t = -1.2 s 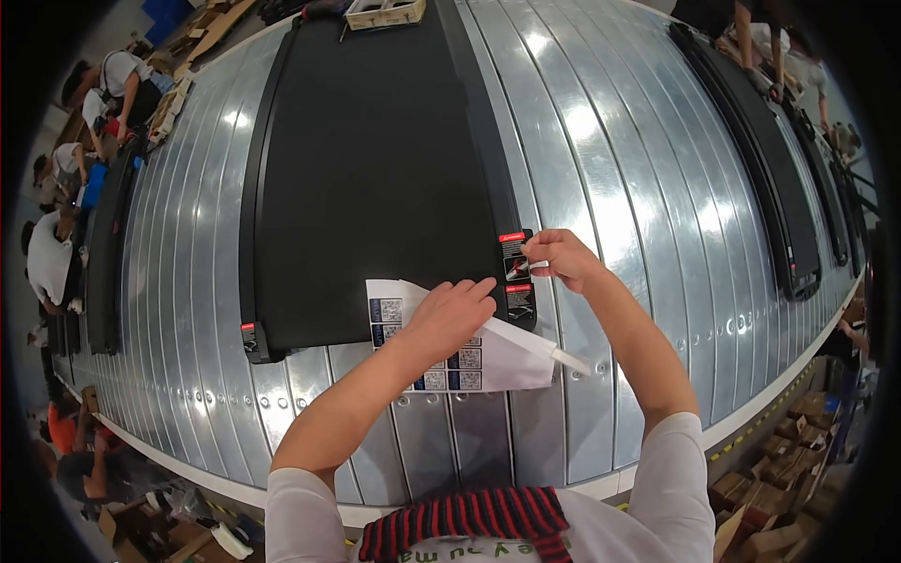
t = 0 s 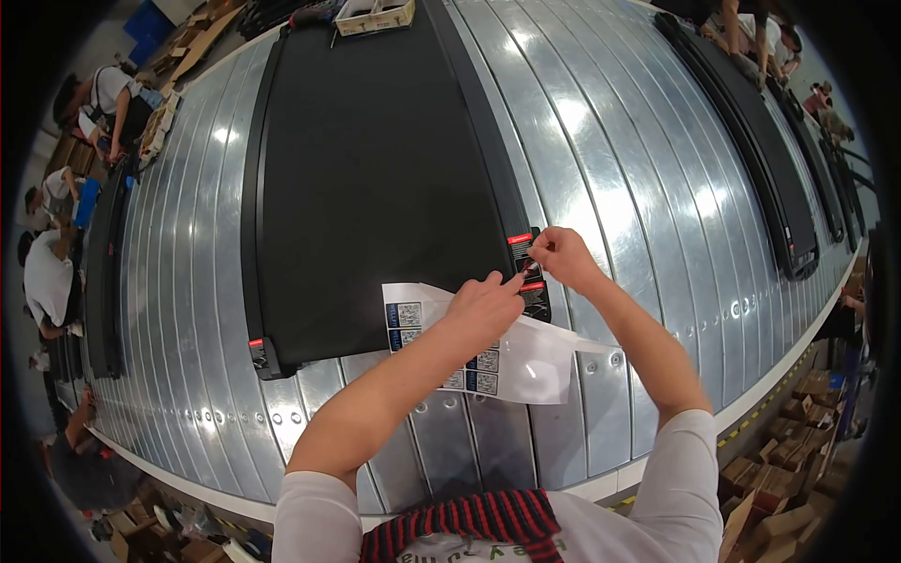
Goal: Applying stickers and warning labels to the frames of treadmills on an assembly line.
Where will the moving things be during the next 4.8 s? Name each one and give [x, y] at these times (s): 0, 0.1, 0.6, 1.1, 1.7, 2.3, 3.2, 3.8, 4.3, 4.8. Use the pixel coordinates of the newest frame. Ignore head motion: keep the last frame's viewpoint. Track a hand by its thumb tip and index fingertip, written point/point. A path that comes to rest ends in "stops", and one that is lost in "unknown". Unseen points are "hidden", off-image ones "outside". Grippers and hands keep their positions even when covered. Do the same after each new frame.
white sticker sheets with QR labels: [479, 349] [474, 349] [451, 332] [255, 410] [192, 487] [163, 464] [175, 470] [161, 443] [198, 465] [233, 431]
small QR code sticker: hidden hidden hidden hidden hidden hidden hidden [205, 471] [192, 499] [218, 497]
left hand: [499, 317]/[502, 314] [496, 317]/[501, 313] [399, 325]/[407, 312] [229, 452]/[221, 405] [183, 515]/[178, 468] [189, 503]/[202, 483] [194, 505]/[201, 482] [176, 472]/[184, 456] [197, 479]/[208, 460] [228, 449]/[233, 434]
right hand: [531, 251]/[540, 248] [529, 248]/[547, 236] [559, 236]/[569, 230] unknown

